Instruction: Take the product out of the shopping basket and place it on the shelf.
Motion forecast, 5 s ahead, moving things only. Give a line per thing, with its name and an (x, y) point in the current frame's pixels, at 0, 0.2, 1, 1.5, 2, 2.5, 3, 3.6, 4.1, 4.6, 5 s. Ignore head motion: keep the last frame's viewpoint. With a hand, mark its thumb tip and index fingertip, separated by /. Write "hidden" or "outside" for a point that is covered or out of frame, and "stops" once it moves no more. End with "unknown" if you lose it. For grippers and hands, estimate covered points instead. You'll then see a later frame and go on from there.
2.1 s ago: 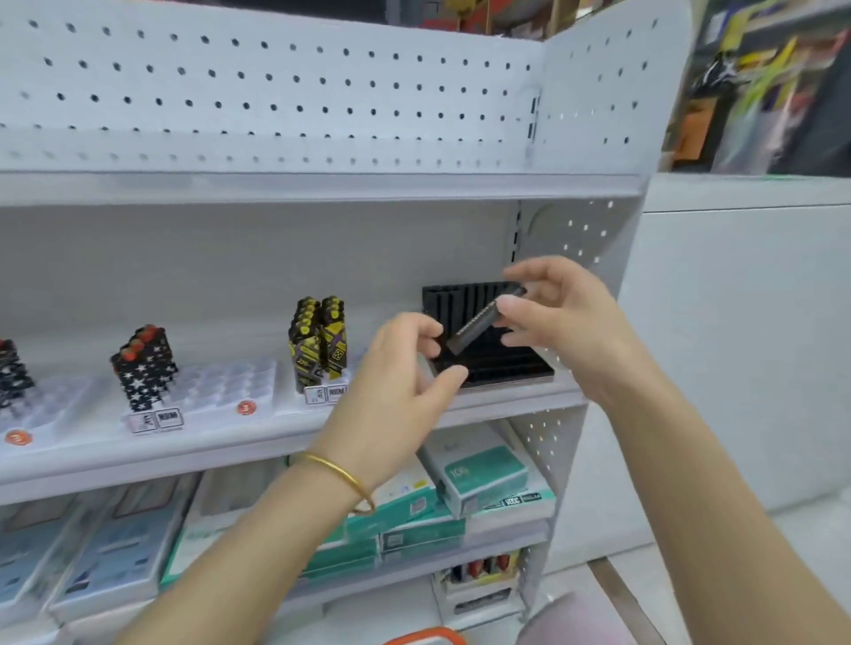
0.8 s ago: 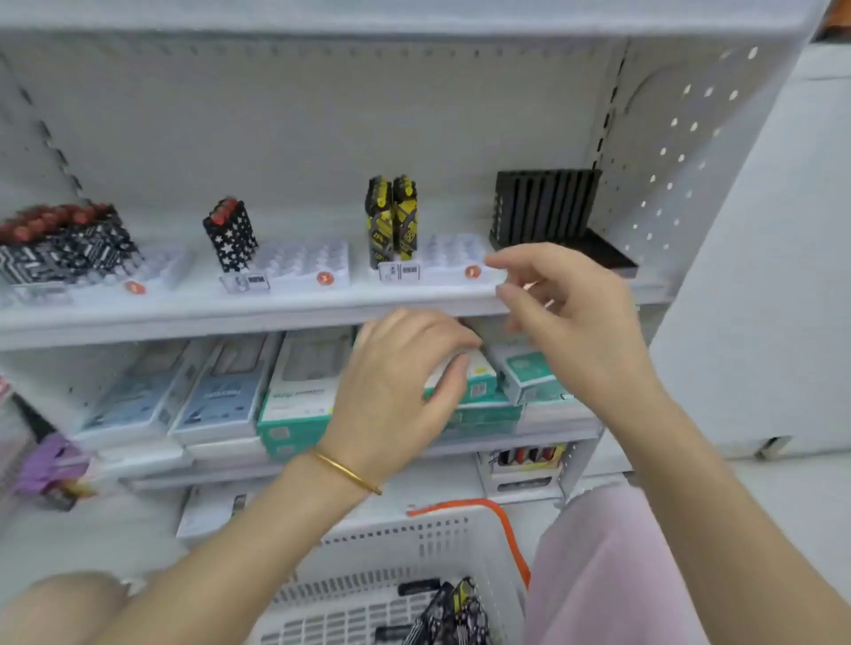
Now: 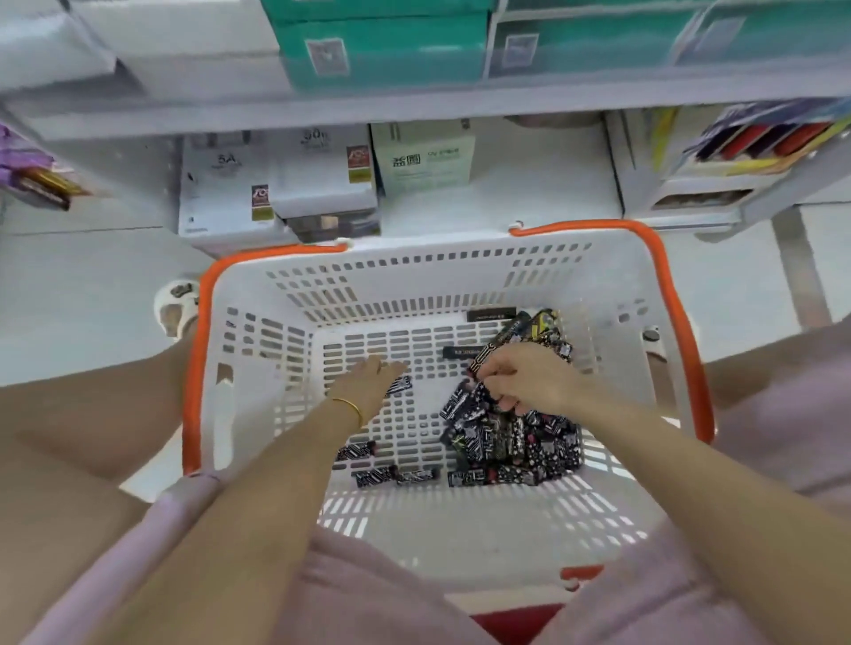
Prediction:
bunch of patterned lighters: (398, 386) (394, 396) (392, 464) (408, 464) (433, 455) (441, 450) (464, 409) (471, 396) (481, 384) (474, 360) (443, 270)
yellow and black lighter: hidden hidden hidden hidden hidden hidden hidden hidden hidden (515, 345) (523, 231)
black and white patterned lighter: hidden hidden hidden hidden hidden hidden hidden hidden hidden (447, 324) (385, 196)
left hand: (363, 393)/(402, 360) (359, 396)/(392, 375) (386, 461)/(391, 437) (390, 470)/(402, 446) (425, 471)/(423, 444) (430, 459)/(429, 439) (490, 444)/(467, 398) (519, 442)/(483, 405) (498, 411)/(477, 388) (493, 356)/(481, 348) (477, 247)/(470, 238)
right hand: (487, 377)/(478, 376) (489, 376)/(483, 376) (473, 381)/(464, 381) (480, 376)/(471, 377) (486, 378)/(479, 377) (500, 368)/(490, 367) (516, 355)/(507, 355) (524, 353)/(513, 356) (528, 346)/(518, 351) (550, 314)/(539, 310) (511, 208)/(508, 195)

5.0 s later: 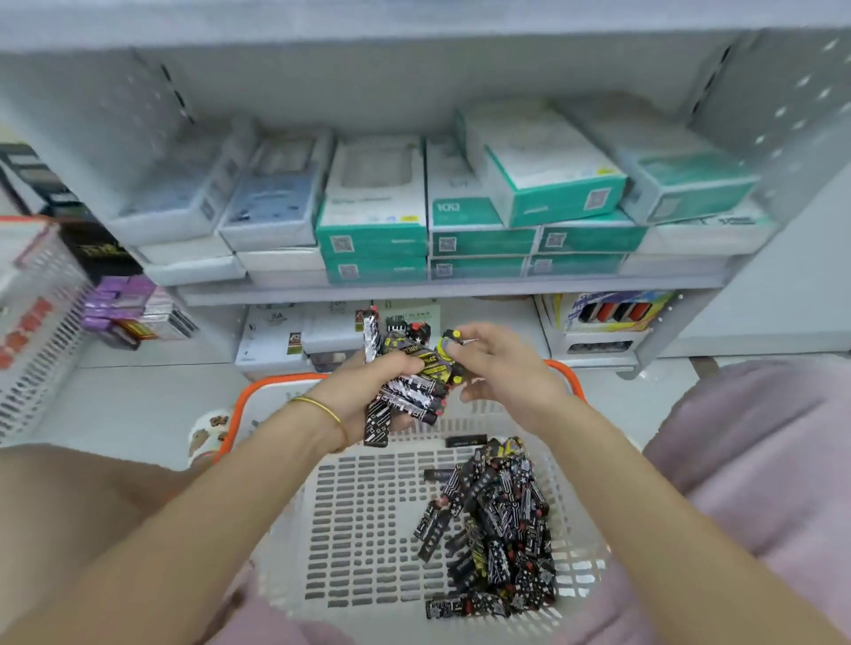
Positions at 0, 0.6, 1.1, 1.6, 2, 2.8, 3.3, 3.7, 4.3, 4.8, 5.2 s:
bunch of patterned lighters: (404, 378) (415, 280) (406, 256) (472, 135) (495, 91) (495, 92) (492, 81) (488, 78) (499, 73) (394, 61) (254, 47)
yellow and black lighter: (449, 354) (500, 253) (508, 238) outside outside outside hidden hidden hidden hidden hidden
yellow and black lighter: (423, 358) (441, 256) (431, 228) (504, 88) (523, 49) (520, 38) outside outside outside stops
black lighter with white stars: (418, 334) (426, 225) (412, 190) (476, 29) outside outside outside outside outside outside outside
black and white patterned lighter: hidden (438, 288) (427, 257) (500, 128) (529, 79) (534, 72) (537, 52) (535, 51) (552, 47) (440, 25) (286, 2)
black and white patterned lighter: (371, 334) (366, 231) (348, 205) (389, 67) (406, 29) (407, 34) (410, 11) (406, 4) outside outside outside
black and white patterned lighter: hidden (430, 304) (421, 277) (493, 156) (522, 108) (528, 102) (531, 84) (527, 83) (543, 80) (434, 61) (287, 39)
black and white patterned lighter: hidden (422, 321) (415, 293) (488, 182) (518, 135) (523, 129) (525, 113) (521, 114) (535, 110) (431, 94) (287, 73)
black and white patterned lighter: hidden hidden hidden hidden hidden hidden (454, 0) outside outside outside outside
black and white patterned lighter: (378, 423) (387, 344) (385, 323) (453, 231) (483, 189) (491, 185) (493, 171) (487, 172) (495, 167) (400, 157) (264, 142)
left hand: (424, 363)/(423, 360) (434, 261)/(438, 264) (433, 232)/(440, 243) (510, 92)/(525, 115) (536, 45)/(554, 69) (542, 5)/(537, 57) (537, 2)/(523, 45) outside/(516, 42) outside/(531, 34) outside outside
right hand: (442, 341)/(445, 335) (504, 233)/(507, 222) (524, 203)/(517, 180) outside outside outside outside outside outside outside outside

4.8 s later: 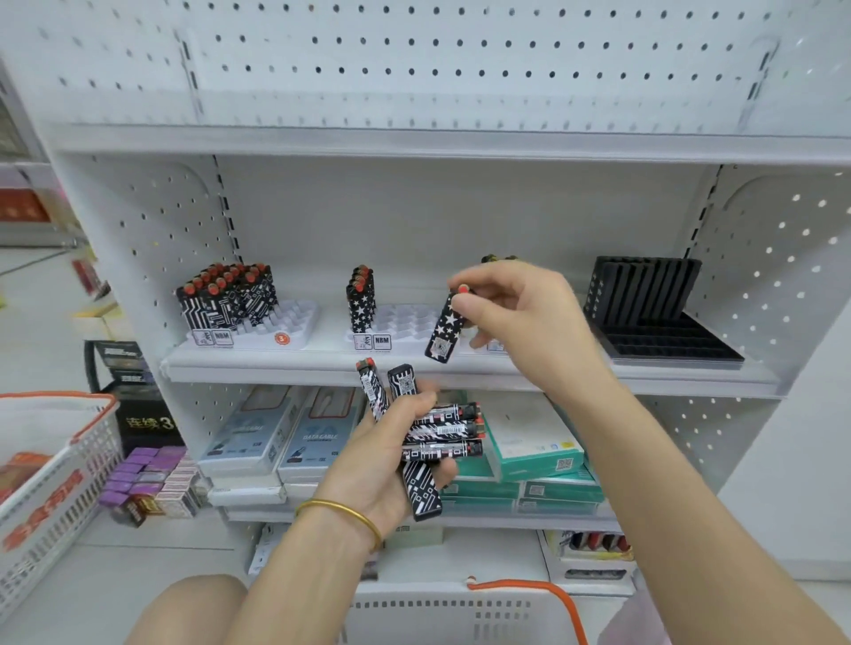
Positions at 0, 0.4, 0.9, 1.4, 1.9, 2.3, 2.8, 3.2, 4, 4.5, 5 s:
bunch of patterned lighters: (422, 431) (346, 425) (351, 421) (351, 421) (348, 422) (349, 408) (350, 399) (334, 408) (245, 422) (243, 441) (247, 434)
black lighter with white stars: (448, 324) (358, 303) (359, 311) (362, 307) (355, 310) stops
black and white patterned lighter: (448, 414) (366, 403) (373, 398) (376, 399) (371, 400) (365, 380) (371, 345) (347, 344) (247, 297) (244, 297) (247, 305)
black and white patterned lighter: (374, 388) (290, 387) (299, 384) (301, 383) (296, 383) (288, 379) (285, 380) (265, 390) (185, 387) (192, 404) (196, 399)
black and white patterned lighter: (444, 432) (364, 421) (370, 416) (372, 416) (368, 417) (364, 397) (366, 384) (356, 386) (278, 398) (274, 420) (277, 412)
black and white patterned lighter: (441, 451) (361, 440) (369, 434) (371, 434) (367, 434) (369, 414) (372, 403) (358, 411) (266, 427) (258, 448) (265, 440)
black and white patterned lighter: (403, 383) (321, 378) (328, 375) (331, 376) (326, 376) (318, 368) (315, 362) (305, 371) (224, 382) (228, 402) (232, 396)
black and white patterned lighter: (422, 489) (343, 481) (351, 474) (353, 475) (350, 475) (361, 457) (366, 452) (348, 460) (237, 474) (227, 491) (238, 483)
left hand: (439, 393)/(444, 390) (363, 383)/(368, 385) (369, 380)/(373, 381) (371, 381)/(375, 382) (367, 379)/(373, 381) (361, 357)/(377, 364) (340, 345)/(380, 352) (347, 363)/(357, 363) (263, 390)/(268, 387) (263, 414)/(271, 411) (269, 405)/(268, 407)
right hand: (451, 295)/(442, 280) (356, 282)/(344, 268) (350, 295)/(358, 287) (369, 294)/(345, 276) (354, 296)/(334, 284) (362, 366)/(351, 360) (383, 340)/(385, 339) (359, 334)/(360, 343) (237, 277)/(245, 266) (237, 274)/(232, 265) (237, 282)/(239, 276)

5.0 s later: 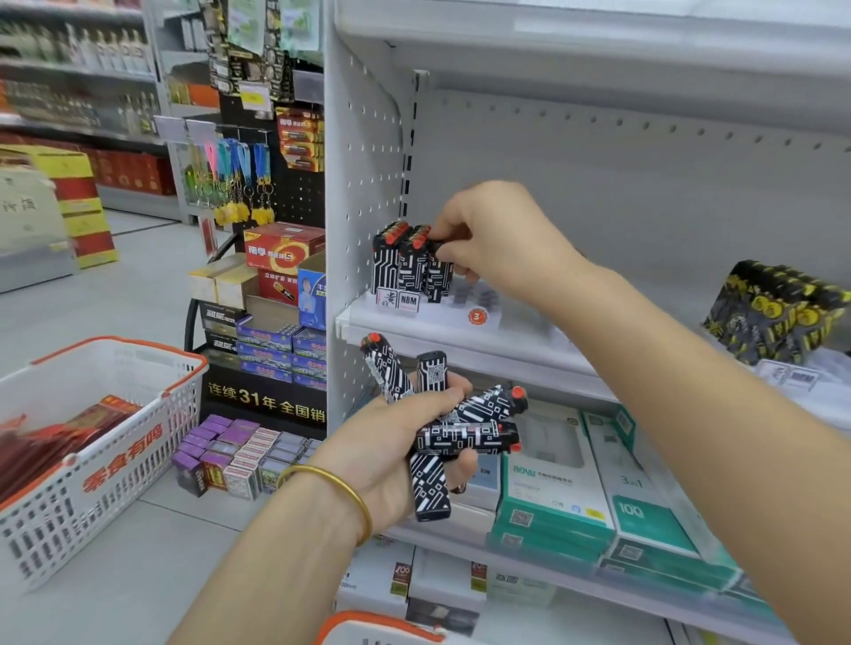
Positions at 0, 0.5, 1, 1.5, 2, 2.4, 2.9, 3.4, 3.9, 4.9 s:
bunch of patterned lighters: (444, 426) (451, 445) (450, 444) (453, 439) (451, 437) (449, 433) (449, 425) (445, 418) (448, 406) (468, 404)
black and white patterned lighter: (387, 368) (395, 381) (390, 363) (457, 255) (437, 264) (437, 272) stops
black and white patterned lighter: (487, 406) (494, 419) (484, 420) (490, 414) (487, 411) (485, 406) (472, 402) (475, 370) (476, 305) (465, 260)
black and white patterned lighter: (467, 438) (471, 453) (468, 448) (468, 448) (464, 445) (463, 439) (466, 429) (463, 415) (466, 394) (490, 394)
black and white patterned lighter: (432, 374) (438, 388) (436, 385) (434, 382) (431, 380) (429, 378) (421, 371) (412, 367) (410, 347) (446, 343)
black and white patterned lighter: (429, 487) (431, 500) (428, 495) (428, 495) (427, 493) (426, 490) (433, 482) (440, 469) (442, 455) (459, 454)
left hand: (473, 395)/(479, 396) (482, 404)/(491, 402) (473, 397)/(488, 400) (469, 403)/(477, 404) (468, 402)/(475, 403) (464, 397)/(474, 398) (461, 379)/(468, 378) (456, 362)/(464, 358) (443, 332)/(468, 357) (492, 353)/(502, 358)
right hand: (439, 242)/(435, 237) (367, 358)/(358, 336) (351, 371)/(360, 342) (469, 245)/(442, 216) (447, 246)/(427, 225) (451, 245)/(421, 225) (473, 366)/(468, 368) (483, 358)/(471, 344) (490, 262)/(501, 256) (481, 240)/(462, 211)

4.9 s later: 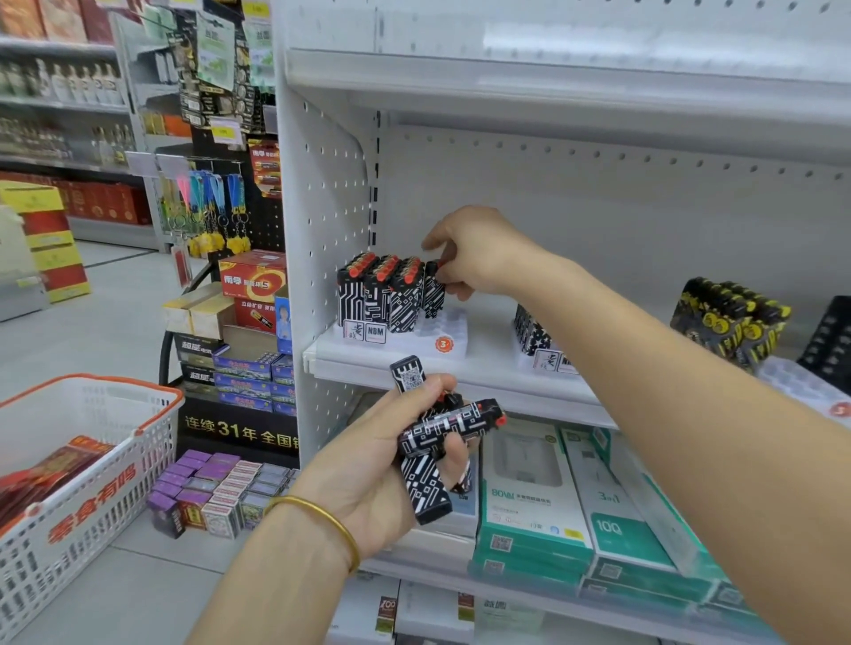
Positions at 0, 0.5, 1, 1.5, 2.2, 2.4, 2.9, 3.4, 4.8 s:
bunch of patterned lighters: (433, 436) (419, 428) (419, 429) (417, 429) (408, 421) (406, 424) (388, 422) (400, 440) (423, 412)
black and white patterned lighter: (451, 427) (431, 402) (438, 284) (436, 290) (435, 293) (434, 294) (434, 294) hidden hidden
black and white patterned lighter: hidden (461, 443) (433, 405) (438, 410) (441, 404) (445, 411) (439, 363) (436, 293) (433, 298)
black and white patterned lighter: (410, 376) (386, 371) (391, 375) (393, 374) (381, 371) (387, 372) (376, 362) (400, 377) (445, 380)
black and white patterned lighter: (425, 488) (425, 468) (423, 466) (417, 472) (403, 480) (404, 482) (395, 475) (398, 493) (398, 469)
left hand: (453, 385)/(466, 388) (434, 363)/(459, 362) (442, 403)/(443, 373) (441, 407)/(445, 376) (433, 398)/(440, 369) (437, 394)/(445, 375) (415, 382)/(433, 362) (434, 399)/(436, 408) (443, 379)/(418, 325)
right hand: (447, 268)/(428, 240) (466, 373)/(444, 362) (451, 255)/(434, 247) (441, 267)/(427, 253) (444, 316)/(410, 318) (445, 390)/(417, 383) (442, 330)/(444, 326) (441, 261)/(432, 252) (433, 328)/(415, 319)

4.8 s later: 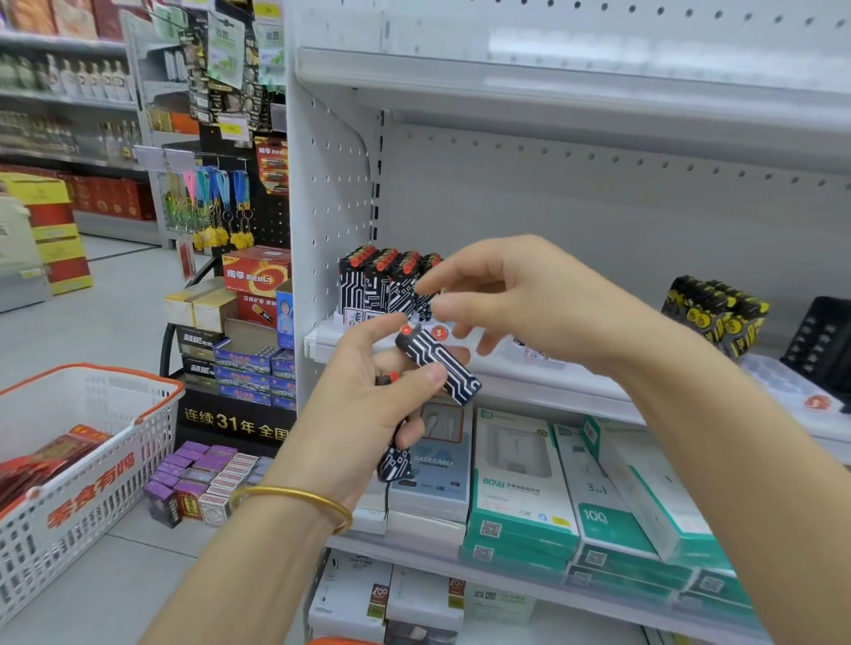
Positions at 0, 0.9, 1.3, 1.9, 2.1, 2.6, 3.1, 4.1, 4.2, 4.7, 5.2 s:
black and white patterned lighter: (439, 363) (428, 285) (427, 294) (426, 275) (426, 275) hidden hidden hidden hidden hidden hidden
black and white patterned lighter: (392, 446) (428, 389) (425, 388) (418, 372) (430, 339) (434, 286) (426, 295) hidden hidden hidden hidden
left hand: (437, 361)/(415, 311) (460, 384)/(422, 327) (424, 362)/(417, 321) (407, 333)/(423, 315) (410, 337)/(428, 326) (418, 366)/(424, 326) (422, 370)/(423, 333) outside outside outside outside
right hand: (428, 313)/(412, 304) (434, 262)/(425, 249) (431, 269)/(414, 260) (433, 336)/(417, 323) (431, 306)/(432, 302) (444, 270)/(440, 251) (427, 274)/(412, 259) outside outside outside outside

